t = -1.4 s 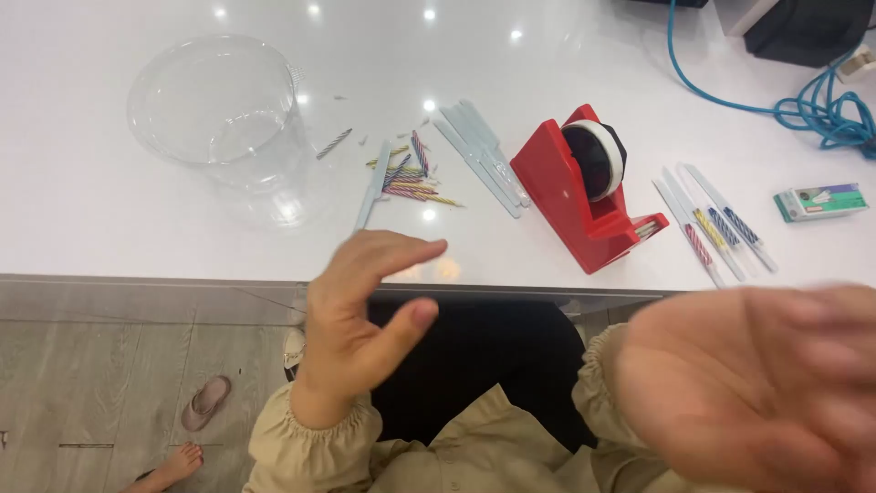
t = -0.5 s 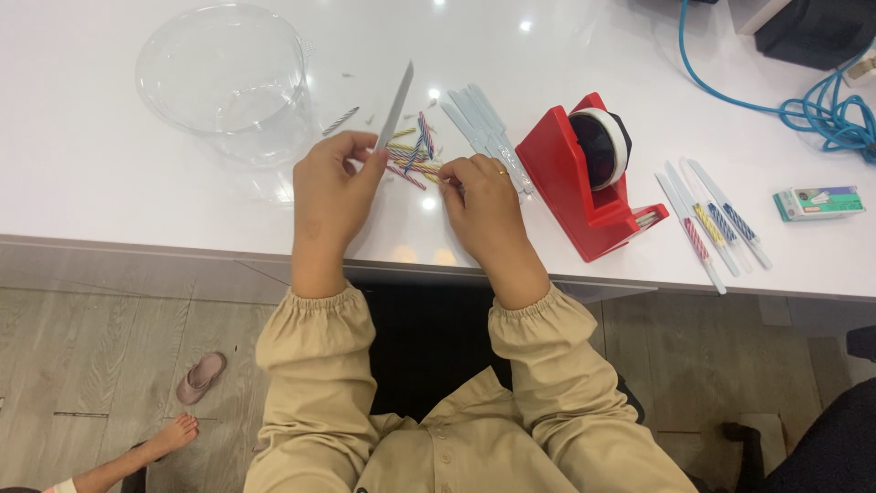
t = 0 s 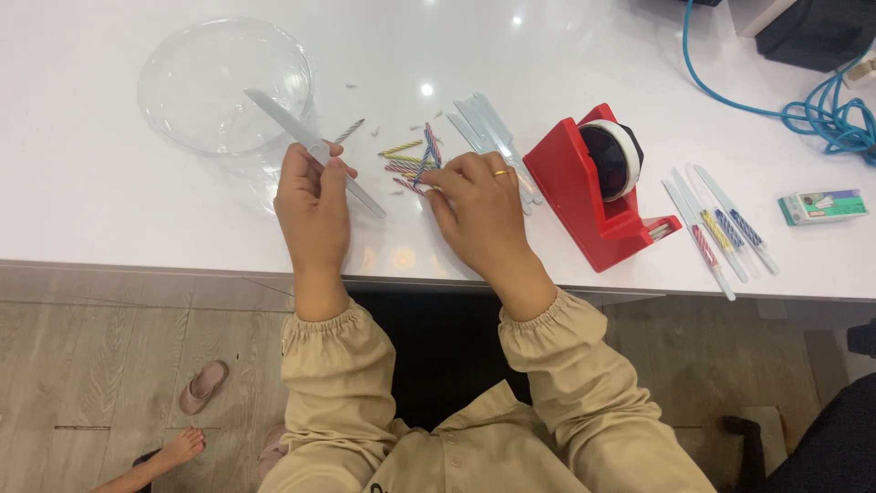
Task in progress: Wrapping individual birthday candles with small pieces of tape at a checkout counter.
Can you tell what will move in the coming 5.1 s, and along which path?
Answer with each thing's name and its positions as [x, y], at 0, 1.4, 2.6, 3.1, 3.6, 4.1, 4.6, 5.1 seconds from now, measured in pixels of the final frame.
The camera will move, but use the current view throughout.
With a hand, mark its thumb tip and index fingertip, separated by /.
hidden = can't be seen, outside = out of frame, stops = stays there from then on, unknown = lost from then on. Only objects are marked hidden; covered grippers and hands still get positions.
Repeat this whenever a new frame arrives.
pale blue plastic knife: [315, 148] [406, 197] [419, 183] [420, 189] [421, 191] [409, 197] stops
blue striped candle: [422, 164] [421, 158] [452, 211] [452, 218] stops
left hand: [333, 160]/[339, 154] [413, 203]/[420, 187] [418, 189]/[421, 174] [421, 196]/[424, 179] [420, 202]/[424, 181] [434, 196]/[437, 176] [434, 202]/[439, 186] [438, 200]/[438, 187]
right hand: [433, 196]/[426, 185] [499, 158]/[489, 157] [468, 184]/[460, 177] [468, 183]/[461, 178] [469, 182]/[462, 179] [465, 184]/[457, 178] [462, 185]/[457, 176] [457, 188]/[456, 175]

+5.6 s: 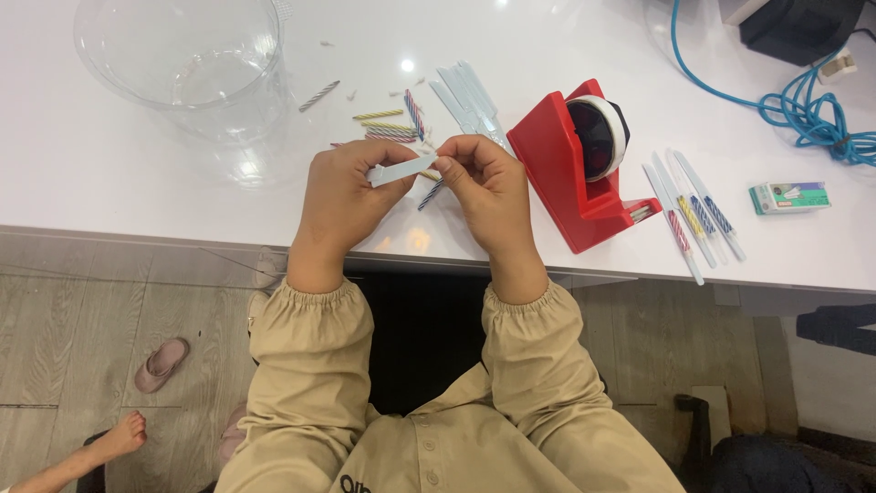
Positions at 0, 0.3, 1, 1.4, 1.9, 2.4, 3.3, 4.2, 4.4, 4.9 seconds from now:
pale blue plastic knife: [387, 174] [389, 176] [364, 161] [367, 164] [363, 165] [374, 168] [371, 164] [429, 180] [435, 185] [418, 163]
yellow striped candle: hidden hidden [426, 146] [435, 144] [430, 146] [432, 151] [430, 154] [463, 122] [462, 122] [486, 118]
yellow striped candle: [430, 175] [430, 175] [430, 175] [430, 175] [430, 175] [430, 175] [430, 175] hidden hidden [427, 143]
left hand: [416, 173]/[419, 155] [414, 176]/[420, 158] [410, 149]/[401, 131] [400, 153]/[407, 141] [400, 149]/[400, 142] [408, 157]/[409, 150] [411, 150]/[407, 159] [414, 188]/[430, 171] [421, 197]/[437, 177] [396, 168]/[411, 143]
right hand: [437, 155]/[435, 153] [437, 157]/[436, 159] [456, 144]/[456, 139] [465, 141]/[466, 135] [457, 149]/[461, 141] [458, 145]/[461, 140] [453, 150]/[455, 147] [485, 140]/[484, 118] [484, 139]/[479, 117] [509, 134]/[503, 122]

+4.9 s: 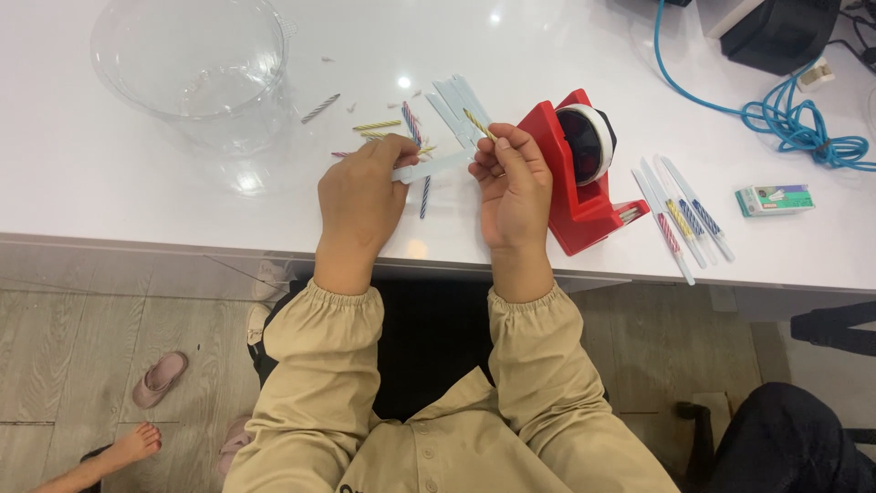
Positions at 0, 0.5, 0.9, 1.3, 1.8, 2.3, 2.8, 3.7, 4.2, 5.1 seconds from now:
pale blue plastic knife: [416, 170] [375, 159] [397, 173] [407, 184] [402, 172] [416, 183] [416, 188] [399, 183] [374, 167] [356, 155]
yellow striped candle: [480, 126] [488, 140] [493, 159] [496, 162] [500, 162] [497, 163] hidden hidden [425, 166] [424, 159]
yellow striped candle: [424, 151] [416, 144] [437, 161] [444, 165] [429, 173] [436, 182] [443, 191] [431, 178] [424, 171] [423, 165]
left hand: [395, 175]/[409, 151] [401, 145]/[406, 142] [421, 164]/[425, 158] [435, 168]/[432, 170] [444, 160]/[446, 171] [440, 170]/[441, 169] [434, 193]/[436, 185] [434, 172]/[439, 168] [411, 154]/[415, 155] [415, 160]/[410, 155]
right hand: [503, 141]/[496, 129] [483, 150]/[477, 124] [463, 153]/[456, 143] [459, 156]/[459, 152] [464, 157]/[462, 156] [466, 155]/[459, 156] [456, 157]/[431, 150] [431, 179]/[442, 134] [436, 170]/[444, 138] [445, 163]/[448, 153]

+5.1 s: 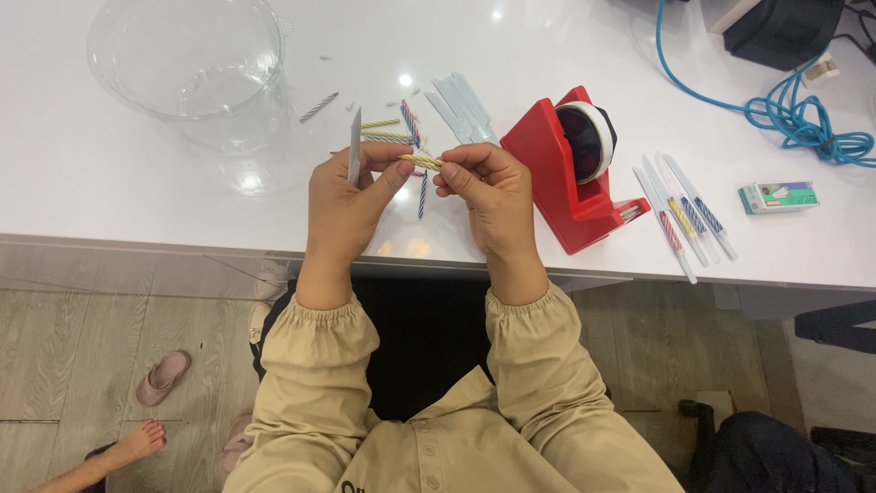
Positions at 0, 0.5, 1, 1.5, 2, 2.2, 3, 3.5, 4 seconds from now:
pale blue plastic knife: [355, 155] [352, 154] [337, 154] [339, 152] [345, 160] [344, 156] [395, 152] [384, 155] [389, 158]
left hand: [414, 160]/[409, 154] [415, 158]/[405, 152] [404, 143]/[397, 145] [405, 141]/[398, 144] [327, 135]/[360, 101] [341, 140]/[345, 92] [379, 140]/[408, 119] [393, 145]/[405, 130] [400, 150]/[410, 136]

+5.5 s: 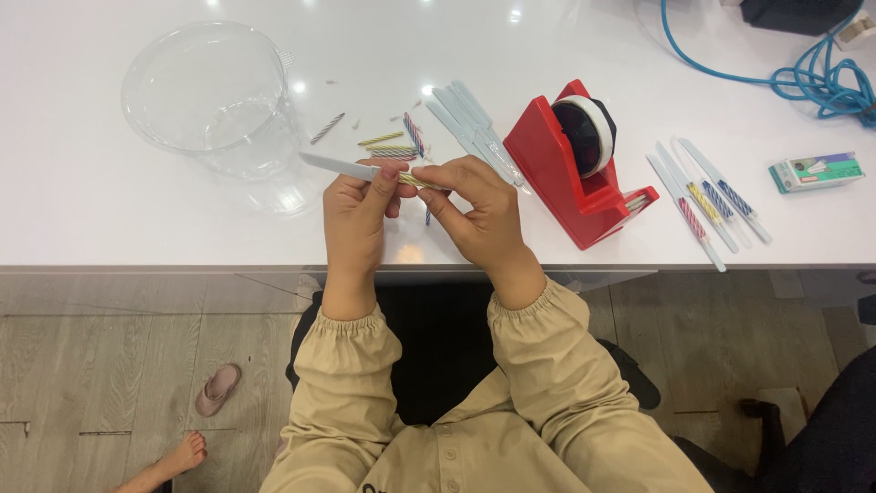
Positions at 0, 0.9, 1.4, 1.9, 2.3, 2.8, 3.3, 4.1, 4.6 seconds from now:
pale blue plastic knife: [376, 174] [377, 172] [380, 167] [383, 163] [377, 163] [379, 170] [441, 204] [472, 224] [479, 243]
yellow striped candle: [418, 179] [411, 178] [414, 172] [423, 168] [421, 166] [424, 171] [487, 206] [516, 228] [527, 240]
yellow striped candle: [415, 183] [410, 182] [412, 177] [422, 173] [420, 171] [423, 176] [485, 211] [515, 234] [526, 245]
piece of clear tape: hidden hidden hidden hidden [644, 211] [626, 222] [503, 274] [509, 250] [525, 244]
left hand: [391, 159]/[407, 166] [393, 157]/[401, 168] [388, 154]/[393, 164] [402, 149]/[403, 162] [398, 147]/[401, 158] [397, 154]/[402, 163] [457, 195]/[460, 196] [485, 216]/[492, 217] [492, 237]/[496, 232]
right hand: [419, 189]/[416, 171] [419, 187]/[415, 172] [632, 193]/[647, 167] [612, 164]/[611, 176] [658, 207]/[655, 218] [633, 216]/[626, 226] [508, 276]/[510, 263] [511, 240]/[547, 219] [518, 246]/[600, 212]

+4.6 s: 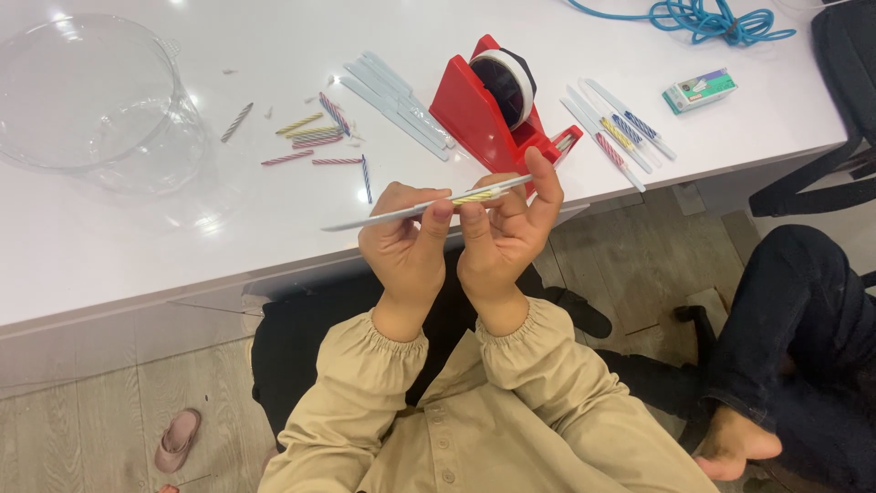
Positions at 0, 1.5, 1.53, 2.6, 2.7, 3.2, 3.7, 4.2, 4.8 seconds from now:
pale blue plastic knife: [430, 207] [402, 201] [403, 200] [438, 240] [439, 236] [446, 243] [438, 231] [442, 227] [423, 202]
yellow striped candle: [475, 193] [448, 198] [448, 196] [461, 260] [462, 262] [470, 269] [470, 253] [461, 239] [470, 215]
yellow striped candle: [475, 199] [448, 203] [448, 202] [458, 264] [459, 265] [467, 271] [467, 257] [457, 243] [470, 219]
piece of clear tape: [474, 197] [451, 201] [450, 199] [458, 243] [459, 248] [470, 257] [467, 250] [461, 241] [471, 217]
left hand: [442, 196]/[443, 192] [408, 200]/[419, 195] [407, 198]/[419, 193] [431, 225]/[448, 235] [436, 221]/[452, 233] [457, 226]/[464, 236] [444, 218]/[453, 226] [451, 210]/[461, 219] [446, 194]/[450, 200]
right hand: [467, 202]/[536, 153] [458, 220]/[446, 166] [454, 220]/[447, 166] [465, 253]/[466, 249] [467, 256]/[462, 258] [482, 265]/[476, 270] [497, 254]/[464, 230] [479, 235]/[449, 257] [505, 225]/[505, 211]

